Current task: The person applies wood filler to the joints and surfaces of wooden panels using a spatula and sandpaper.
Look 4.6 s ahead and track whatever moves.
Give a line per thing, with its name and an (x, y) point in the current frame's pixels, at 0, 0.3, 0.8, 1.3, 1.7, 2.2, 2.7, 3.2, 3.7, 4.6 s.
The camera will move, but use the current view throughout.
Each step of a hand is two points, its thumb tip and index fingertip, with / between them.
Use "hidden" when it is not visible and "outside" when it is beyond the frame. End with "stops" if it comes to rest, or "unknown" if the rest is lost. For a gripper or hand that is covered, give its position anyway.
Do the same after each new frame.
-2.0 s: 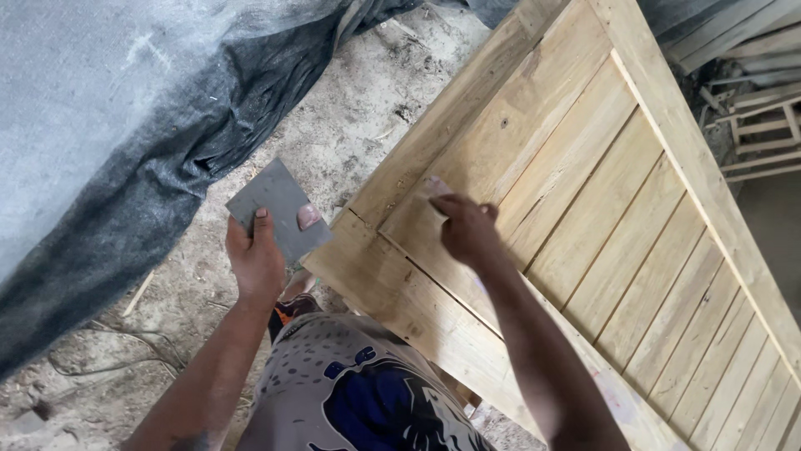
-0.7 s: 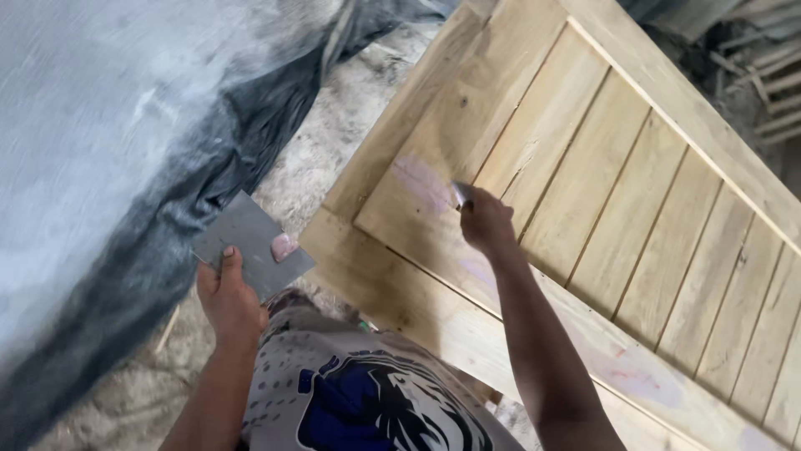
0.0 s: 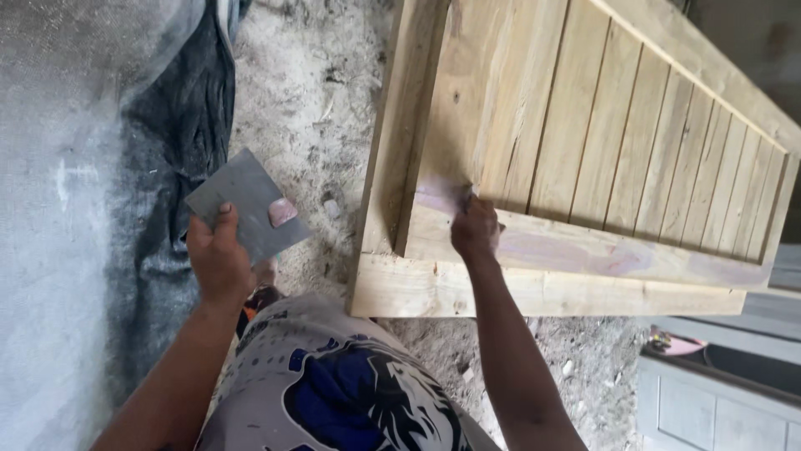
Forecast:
large square metal scraper with pink filler: (248, 208) (217, 206) (218, 202) (204, 215) (191, 221) (185, 223) (208, 220) (236, 260) (379, 299) (468, 251)
small metal putty spatula: (462, 197) (445, 203) (423, 186) (420, 188) (444, 201) (439, 215) (432, 214) (443, 243) (453, 272) (506, 291)
left hand: (223, 209)/(225, 195) (192, 203)/(192, 186) (191, 192)/(198, 180) (172, 206)/(177, 189) (157, 218)/(161, 203) (153, 225)/(157, 208) (178, 216)/(183, 196) (206, 259)/(209, 244) (363, 308)/(356, 287) (457, 249)/(451, 228)
right hand: (462, 213)/(470, 199) (462, 213)/(461, 218) (417, 183)/(421, 190) (409, 200)/(420, 184) (440, 205)/(443, 194) (447, 242)/(439, 226) (440, 227)/(422, 212) (454, 257)/(442, 231) (468, 282)/(444, 275) (509, 300)/(499, 295)

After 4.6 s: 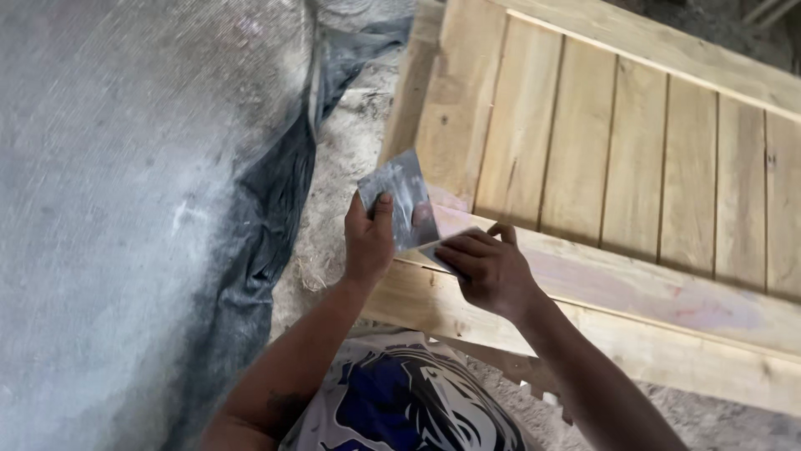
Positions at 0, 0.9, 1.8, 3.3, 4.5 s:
large square metal scraper with pink filler: (399, 203) (295, 192) (318, 201) (421, 209) (309, 185)
small metal putty spatula: (448, 253) (403, 240) (514, 247) (436, 276) (469, 241)
left hand: (381, 195)/(383, 183) (280, 185)/(289, 183) (303, 190)/(307, 183) (419, 194)/(420, 207) (292, 177)/(299, 171)
right hand: (455, 266)/(439, 254) (410, 253)/(399, 230) (520, 268)/(509, 251) (454, 288)/(434, 270) (471, 254)/(470, 248)

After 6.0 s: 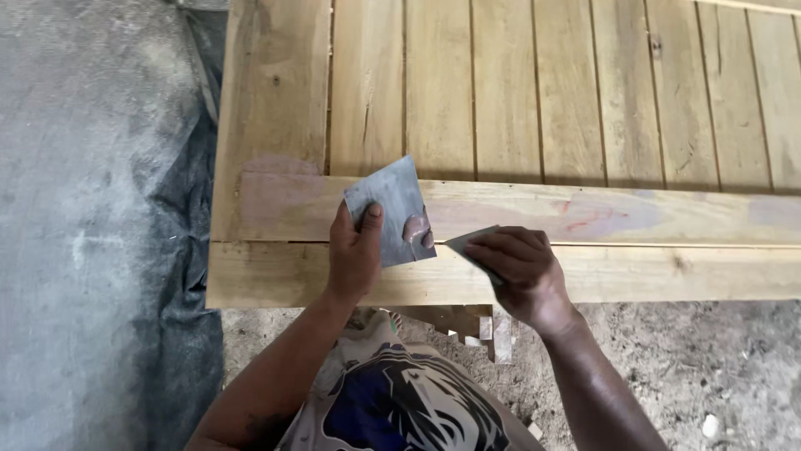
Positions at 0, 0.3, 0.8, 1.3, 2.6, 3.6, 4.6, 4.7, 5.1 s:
large square metal scraper with pink filler: (390, 214) (394, 187) (302, 203) (311, 209) (375, 265) (492, 222) (517, 270) (510, 272) (478, 323)
small metal putty spatula: (473, 248) (436, 245) (444, 194) (446, 194) (512, 219) (614, 223) (596, 199) (592, 202) (567, 202)
left hand: (375, 209)/(380, 201) (382, 186)/(383, 178) (290, 205)/(293, 201) (298, 209)/(301, 204) (356, 269)/(359, 252) (480, 228)/(475, 219) (512, 276)/(499, 262) (502, 278)/(493, 267) (466, 334)/(453, 313)
right hand: (483, 260)/(470, 250) (450, 243)/(429, 237) (452, 201)/(442, 191) (454, 202)/(441, 194) (525, 231)/(514, 210) (629, 227)/(611, 217) (606, 213)/(590, 199) (605, 217)/(588, 201) (584, 226)/(565, 213)

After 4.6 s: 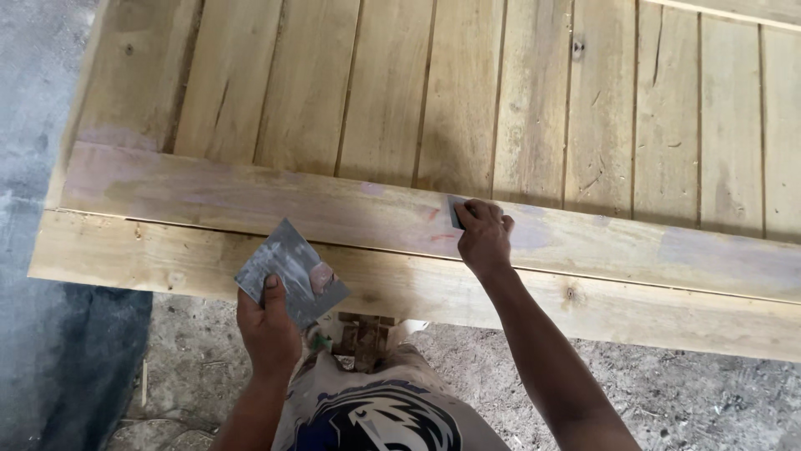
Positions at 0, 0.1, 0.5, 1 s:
large square metal scraper with pink filler: (292, 274) (286, 277) (235, 328) (310, 351)
small metal putty spatula: (459, 210) (457, 213) (422, 210) (368, 394)
left hand: (274, 280)/(275, 264) (265, 281)/(269, 268) (205, 339)/(210, 314) (278, 357)/(285, 330)
right hand: (469, 227)/(455, 209) (469, 232)/(455, 211) (437, 238)/(424, 222) (400, 411)/(371, 393)

